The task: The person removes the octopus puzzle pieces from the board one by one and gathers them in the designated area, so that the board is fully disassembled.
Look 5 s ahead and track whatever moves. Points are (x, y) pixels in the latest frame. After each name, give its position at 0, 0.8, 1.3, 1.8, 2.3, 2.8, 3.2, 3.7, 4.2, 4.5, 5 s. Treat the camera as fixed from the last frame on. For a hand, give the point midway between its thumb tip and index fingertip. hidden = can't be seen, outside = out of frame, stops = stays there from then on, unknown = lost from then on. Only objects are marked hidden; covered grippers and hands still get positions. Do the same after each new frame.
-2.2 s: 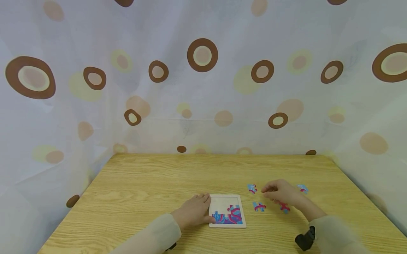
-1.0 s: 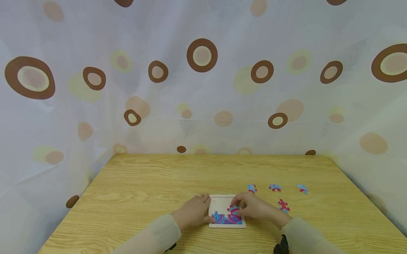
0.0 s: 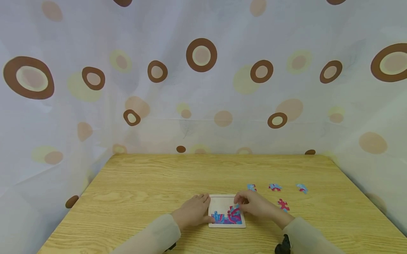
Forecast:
blue puzzle piece with pink curved stripe: (234, 210) (270, 195) (296, 197) (310, 204) (314, 205) stops
right hand: (240, 202) (275, 190) (300, 191) (312, 195) (316, 197) (314, 195) (296, 189) (260, 193) (234, 200) (225, 208) (221, 211)

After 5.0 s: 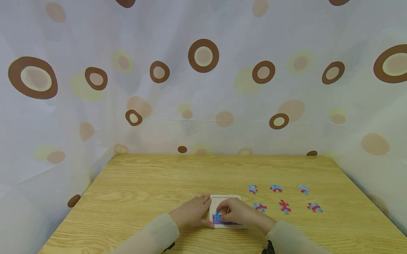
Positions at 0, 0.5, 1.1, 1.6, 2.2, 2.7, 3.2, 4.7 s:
blue and purple corner puzzle piece: (218, 219) (218, 218) (218, 218) (218, 217) (225, 214) (251, 222) (264, 233) (270, 239)
right hand: (222, 212) (223, 211) (223, 208) (223, 207) (231, 204) (255, 211) (268, 222) (257, 206)

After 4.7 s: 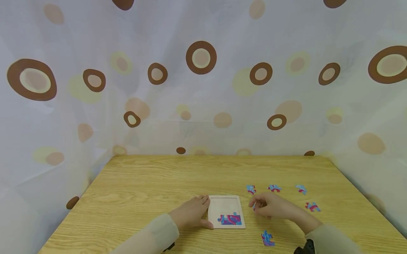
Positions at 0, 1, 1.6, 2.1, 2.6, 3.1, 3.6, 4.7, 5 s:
purple, blue and pink edge puzzle piece: (226, 220) (226, 221) (226, 221) (227, 220) (227, 220) (240, 213) (269, 217) (298, 238) (298, 239)
right hand: (255, 207) (230, 213) (232, 214) (233, 211) (234, 211) (247, 206) (274, 209) (300, 228) (299, 227)

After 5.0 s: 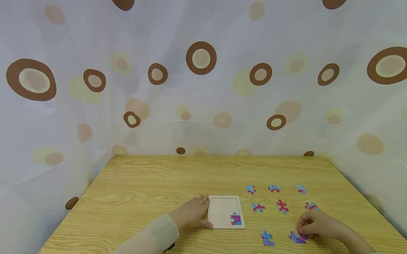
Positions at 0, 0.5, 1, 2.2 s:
right hand: (299, 226) (287, 212) (261, 203) (240, 214)

